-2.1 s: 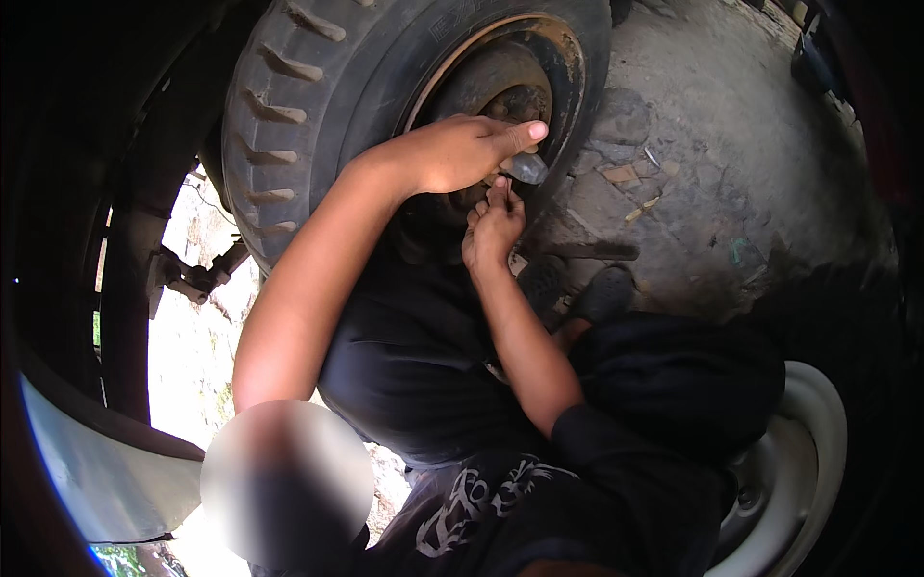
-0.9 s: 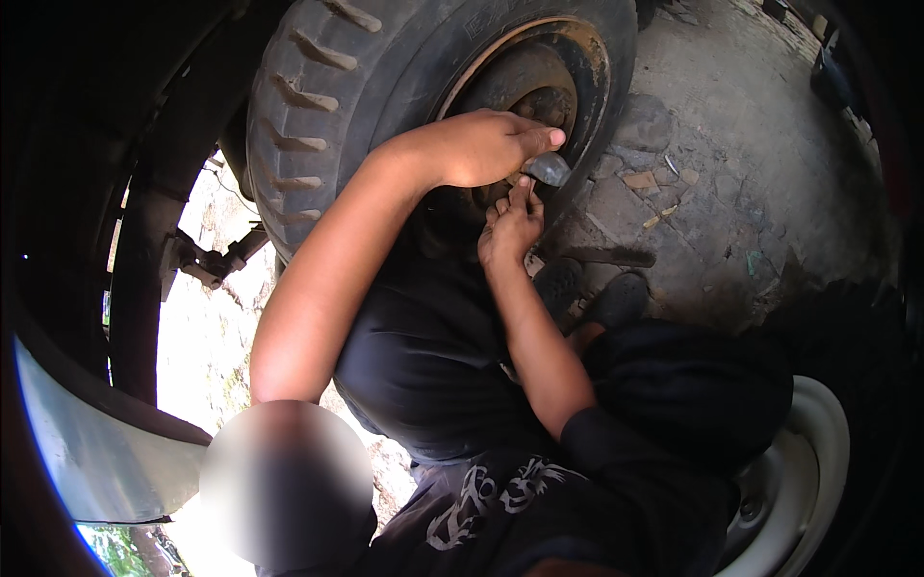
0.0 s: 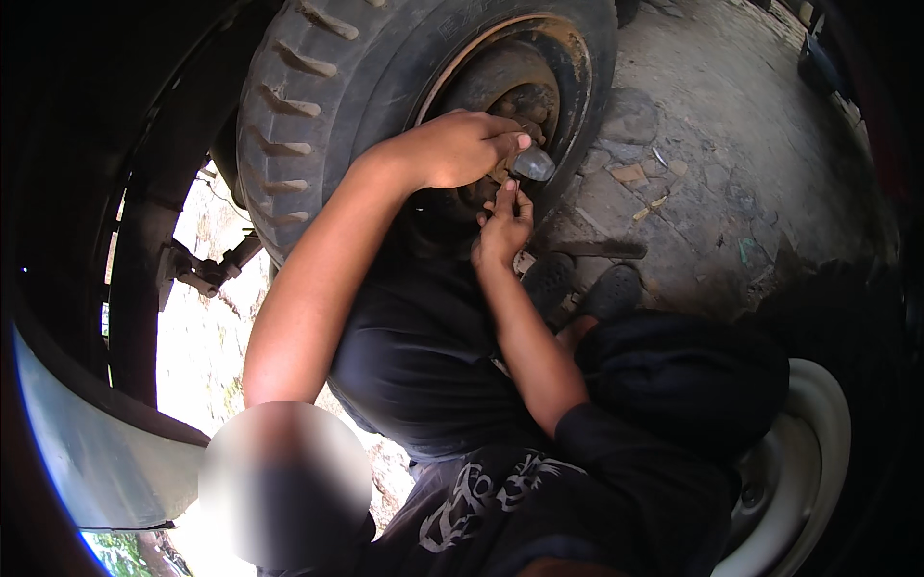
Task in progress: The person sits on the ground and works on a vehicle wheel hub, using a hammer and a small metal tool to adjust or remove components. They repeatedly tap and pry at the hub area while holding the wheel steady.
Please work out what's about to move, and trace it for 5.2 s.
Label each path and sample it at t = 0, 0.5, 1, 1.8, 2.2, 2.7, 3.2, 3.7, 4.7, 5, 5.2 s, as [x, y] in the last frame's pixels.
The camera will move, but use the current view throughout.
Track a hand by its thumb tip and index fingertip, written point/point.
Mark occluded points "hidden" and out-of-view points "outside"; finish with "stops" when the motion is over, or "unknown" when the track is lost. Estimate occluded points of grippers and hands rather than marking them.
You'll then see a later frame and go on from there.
small piece of brown sandpaper: [513, 190] [516, 188] [518, 188] [516, 187] [506, 189] [536, 155] [531, 155] [536, 166] [538, 167] [536, 152] [531, 149]
left hand: [530, 139]/[518, 139] [539, 147]/[521, 145] [540, 147]/[521, 147] [542, 157]/[527, 153] [536, 141]/[527, 131] [520, 150]/[529, 142] [518, 142]/[519, 135] [531, 145]/[516, 150] [533, 144]/[518, 147] [527, 131]/[514, 137] [530, 117]/[517, 126]
right hand: [513, 179]/[506, 184] [508, 176]/[505, 184] [511, 175]/[507, 182] [510, 173]/[507, 175] [501, 177]/[499, 185] [544, 156]/[528, 156] [539, 141]/[540, 145] [549, 142]/[543, 153] [542, 159]/[540, 148] [542, 144]/[548, 130] [534, 151]/[539, 127]

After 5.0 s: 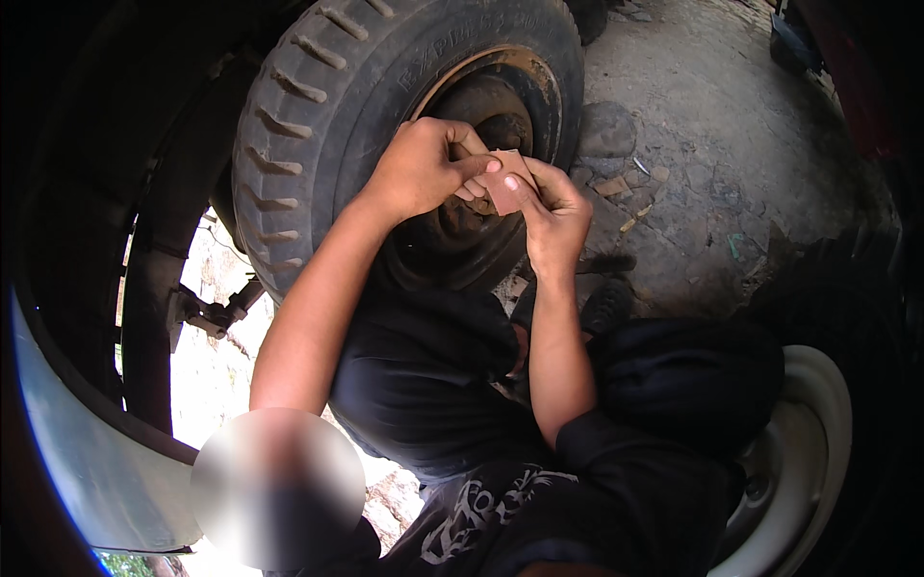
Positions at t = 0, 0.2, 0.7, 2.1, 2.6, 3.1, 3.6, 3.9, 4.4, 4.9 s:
small piece of brown sandpaper: [507, 182] [501, 180] [512, 173] [485, 220] [481, 216] [477, 218] [482, 215] [479, 219] [482, 211] [483, 210]
left hand: [494, 163]/[483, 170] [495, 149]/[486, 159] [494, 150]/[496, 154] [504, 170]/[514, 146] [516, 156]/[506, 152] [519, 166]/[506, 165] [520, 171]/[508, 171] [520, 177]/[508, 174] [512, 164]/[492, 173] [511, 165]/[493, 177]
right hand: [512, 173]/[516, 159] [505, 181]/[507, 158] [507, 184]/[511, 153] [487, 200]/[484, 192] [485, 196]/[490, 195] stops

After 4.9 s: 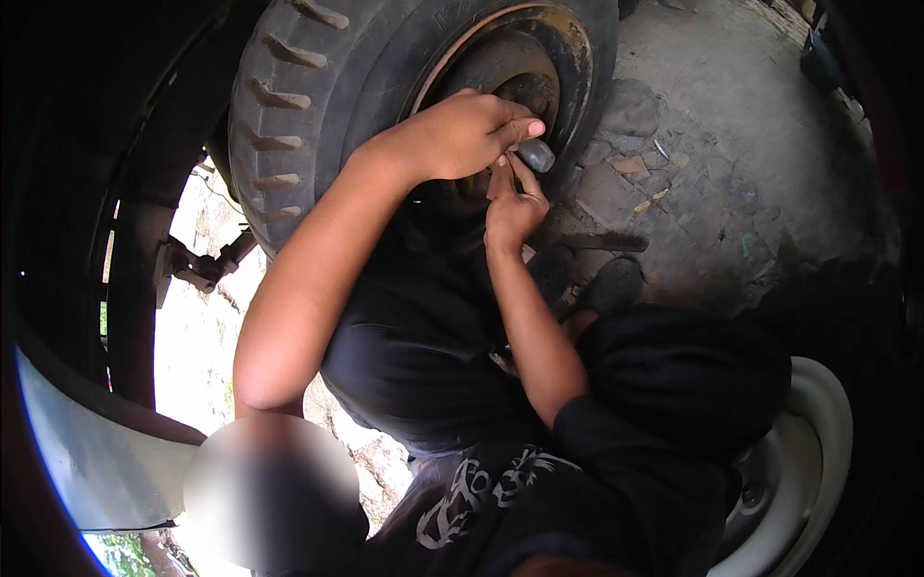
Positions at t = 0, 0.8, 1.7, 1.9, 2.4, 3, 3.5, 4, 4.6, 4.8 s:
left hand: [541, 128]/[517, 138] [506, 130]/[517, 117] [517, 132]/[527, 115] [496, 144]/[515, 125] [491, 152]/[512, 132] [493, 159]/[507, 144] [487, 147]/[517, 120] [490, 144]/[518, 119] [494, 146]/[522, 122] [494, 150]/[522, 126]
right hand: [501, 155]/[502, 152] [492, 154]/[491, 153] [496, 157]/[500, 154] [492, 159]/[500, 155] [489, 170]/[497, 166] [492, 161]/[497, 157] [485, 179]/[490, 177] [494, 161]/[495, 162] stops

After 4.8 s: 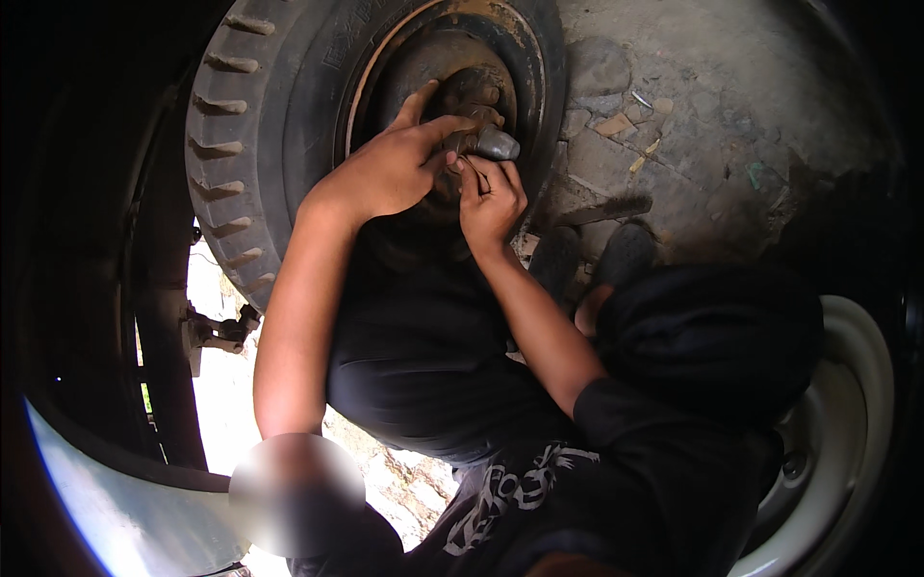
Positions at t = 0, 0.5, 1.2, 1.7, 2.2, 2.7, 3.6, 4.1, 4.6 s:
small piece of brown sandpaper: [459, 162] [457, 162] [460, 155] [461, 163] [455, 167] [456, 160] [455, 156] [458, 163] [482, 145]
left hand: [449, 154]/[472, 120] [451, 153]/[470, 119] [451, 154]/[472, 121] [457, 161]/[469, 127] [457, 165]/[459, 120] [457, 162]/[455, 129] [453, 170]/[452, 140] stops
right hand: [464, 163]/[470, 157] [462, 165]/[467, 158] [463, 154]/[470, 150] [463, 159]/[470, 153] [457, 168]/[465, 161] [461, 164]/[467, 153] [463, 158]/[468, 148] [463, 165]/[467, 156] [486, 147]/[494, 137]

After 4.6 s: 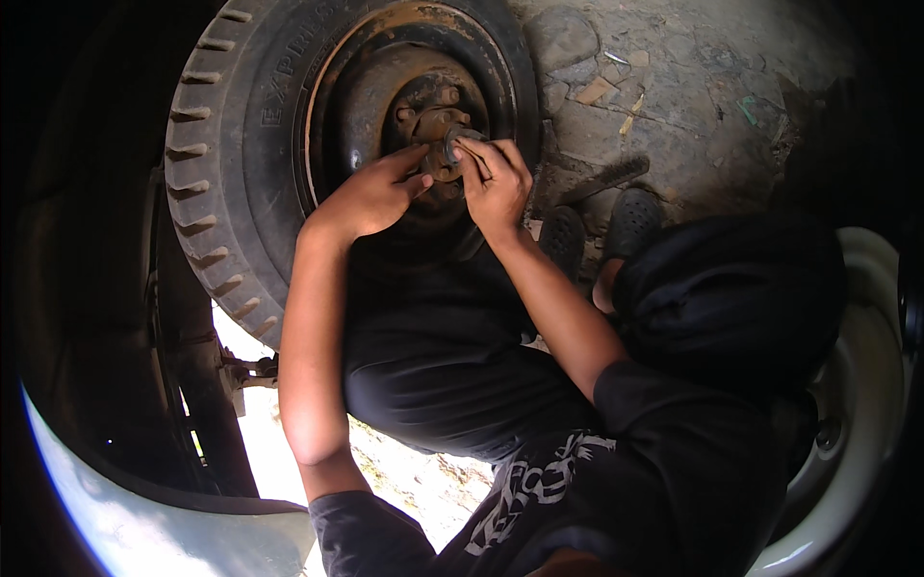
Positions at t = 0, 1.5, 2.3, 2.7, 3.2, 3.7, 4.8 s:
small piece of brown sandpaper: [455, 149] [448, 180] [453, 181] [458, 180] stops
right hand: [460, 150]/[464, 137] [451, 180]/[454, 177] [449, 179]/[453, 180] [458, 181]/[461, 178] stops

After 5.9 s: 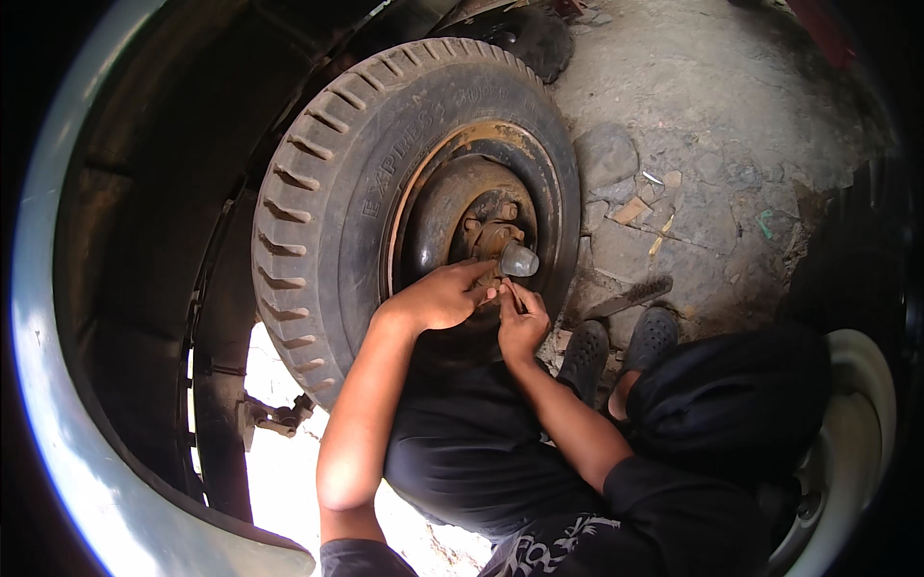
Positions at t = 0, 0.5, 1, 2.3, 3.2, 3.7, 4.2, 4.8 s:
small piece of brown sandpaper: [504, 286] [499, 289] [501, 285] [493, 277] [472, 302] [481, 305] [476, 300] [476, 296]
left hand: [497, 293]/[493, 261] [495, 293]/[492, 262] [490, 292]/[489, 262] [442, 259]/[478, 226] [453, 283]/[473, 259] [457, 286]/[480, 258] [463, 283]/[467, 259] [467, 282]/[476, 258]
right hand: [504, 287]/[509, 279] [503, 294]/[508, 285] [503, 287]/[507, 279] [492, 288]/[495, 271] [476, 309]/[478, 297] [486, 309]/[487, 300] [481, 305]/[485, 298] [479, 299]/[484, 291]

